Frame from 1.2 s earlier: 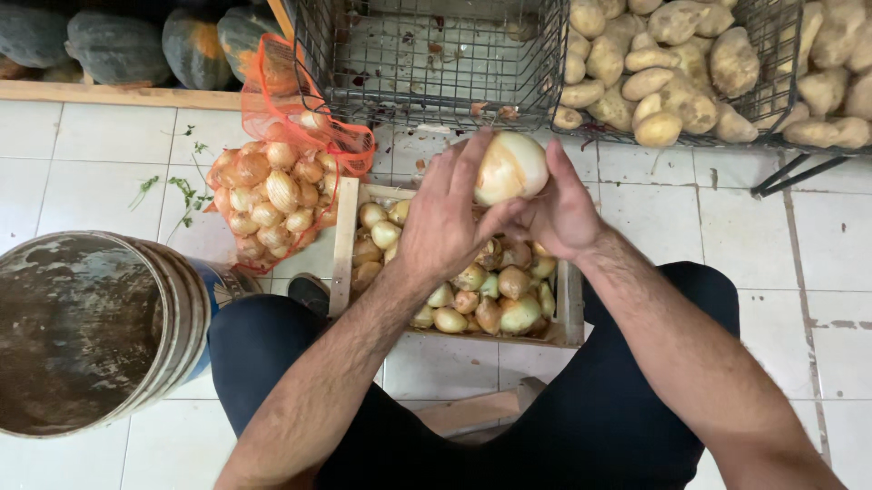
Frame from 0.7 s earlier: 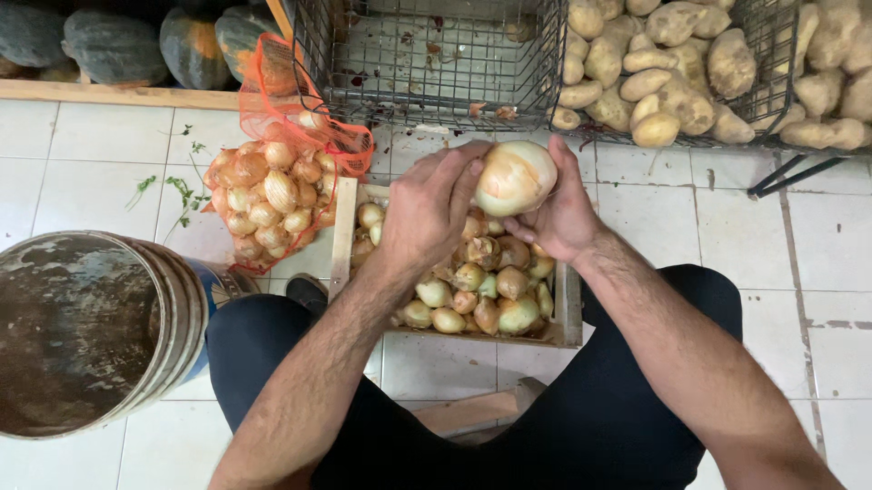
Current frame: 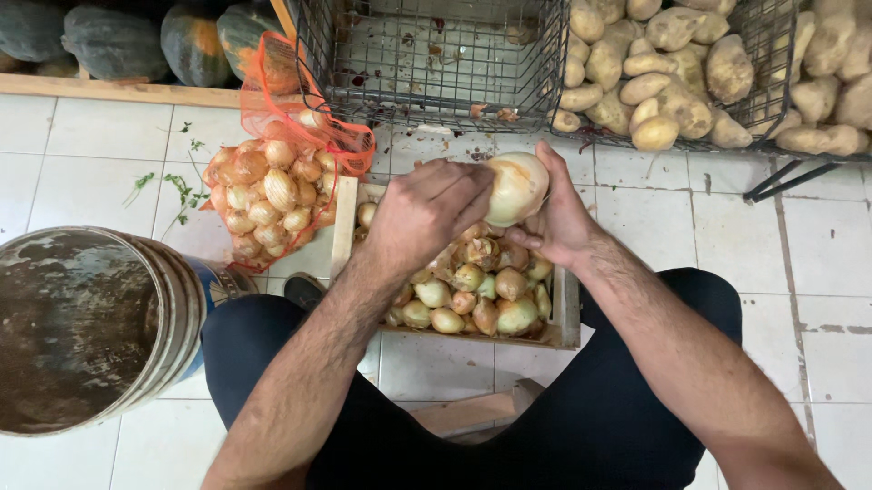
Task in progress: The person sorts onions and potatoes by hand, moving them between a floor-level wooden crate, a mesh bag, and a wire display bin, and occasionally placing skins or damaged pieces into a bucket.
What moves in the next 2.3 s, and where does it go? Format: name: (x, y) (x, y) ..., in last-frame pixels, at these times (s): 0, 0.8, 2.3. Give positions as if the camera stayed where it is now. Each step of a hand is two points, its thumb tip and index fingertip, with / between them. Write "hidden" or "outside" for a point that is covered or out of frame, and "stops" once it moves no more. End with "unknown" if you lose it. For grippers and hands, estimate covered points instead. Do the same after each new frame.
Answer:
large pale onion: (515, 188) (513, 192) (364, 29)
left hand: (499, 189)/(491, 185) (465, 163)/(461, 166) (403, 184)/(407, 175)
right hand: (543, 142)/(483, 182) (550, 144)/(484, 183) (424, 237)/(429, 210)

